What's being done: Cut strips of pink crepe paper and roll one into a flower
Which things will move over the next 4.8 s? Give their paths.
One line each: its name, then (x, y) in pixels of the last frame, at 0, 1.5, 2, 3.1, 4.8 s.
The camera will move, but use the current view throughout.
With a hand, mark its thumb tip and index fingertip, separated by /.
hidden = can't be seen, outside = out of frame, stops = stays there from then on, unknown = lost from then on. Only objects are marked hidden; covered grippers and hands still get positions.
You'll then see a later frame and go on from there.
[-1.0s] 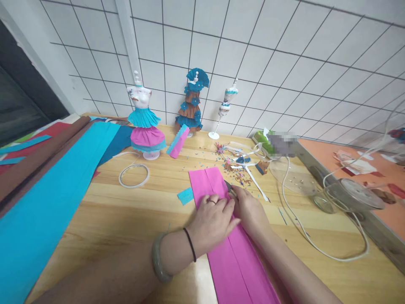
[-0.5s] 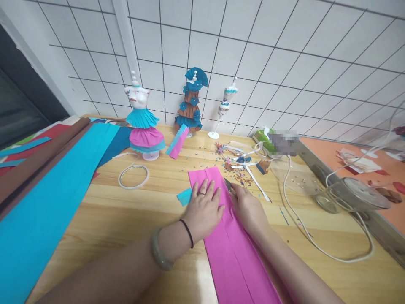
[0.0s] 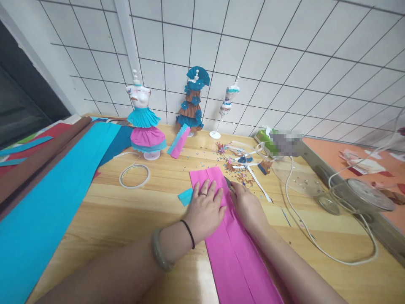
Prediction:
yellow and black thread snips: (230, 187) (228, 179) (227, 178) (224, 172) (331, 240)
right hand: (231, 191)/(230, 185) (228, 185)/(228, 178) (227, 183)/(228, 176) (226, 179)/(226, 171) unknown

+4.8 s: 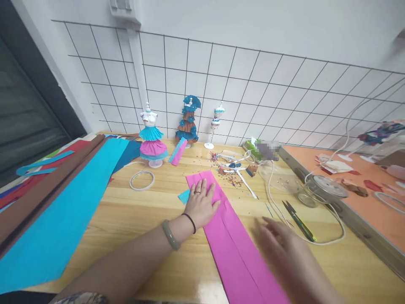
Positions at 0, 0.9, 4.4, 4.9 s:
wide pink crepe paper sheet: (229, 245) (228, 244) (106, 189) (106, 189)
narrow pink crepe paper strip: hidden (278, 248) hidden (280, 221)
small turquoise paper scrap: (184, 197) (184, 197) (196, 163) (195, 162)
left hand: (219, 201)/(214, 184) (219, 213)/(212, 189) (215, 188)/(219, 172) (241, 264)/(258, 248)

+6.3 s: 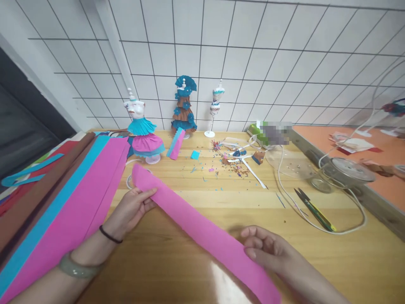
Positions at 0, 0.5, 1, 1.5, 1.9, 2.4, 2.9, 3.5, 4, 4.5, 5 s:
narrow pink crepe paper strip: (202, 232) (212, 211) (204, 180) (206, 171) (205, 170) stops
left hand: (159, 190)/(159, 186) (196, 164)/(197, 156) (198, 144)/(195, 136) (218, 238)/(222, 205) (208, 212)/(213, 215) (207, 210)/(211, 214) (209, 214)/(207, 220) (209, 219)/(207, 222) (208, 219)/(203, 223) stops
right hand: (244, 252)/(239, 242) (239, 274)/(230, 238) (210, 205)/(207, 199) (214, 192)/(210, 189) (215, 193)/(210, 189) (207, 222)/(203, 200) (212, 215)/(207, 219) (213, 218)/(211, 225) (213, 218)/(213, 224) (215, 220)/(213, 225) (215, 219)/(217, 227)

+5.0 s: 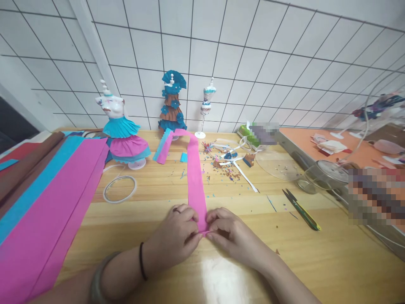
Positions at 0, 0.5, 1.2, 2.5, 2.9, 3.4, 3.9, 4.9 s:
left hand: (199, 233)/(195, 240) (200, 237)/(194, 241) (200, 233)/(194, 241) (199, 238)/(192, 244) (198, 238)/(191, 244) (197, 237)/(195, 235) (191, 230)/(196, 231) (201, 229)/(206, 227)
right hand: (209, 234)/(211, 242) (208, 237)/(208, 243) (209, 236)/(206, 242) (208, 236)/(212, 245) (209, 235)/(212, 243) (216, 231)/(212, 235) (210, 241)/(205, 247) (210, 241)/(203, 229)

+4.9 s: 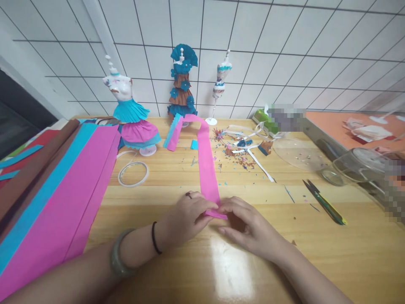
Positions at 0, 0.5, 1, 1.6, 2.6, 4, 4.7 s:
right hand: (222, 227)/(215, 215) (222, 219)/(217, 215) (224, 216)/(218, 217) (223, 214)/(217, 213) stops

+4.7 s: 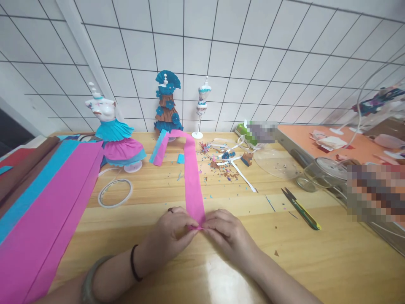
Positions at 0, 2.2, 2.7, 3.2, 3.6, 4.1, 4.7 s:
narrow pink crepe paper strip: (192, 176) hidden hidden (200, 166) (199, 163) (194, 164) (189, 166)

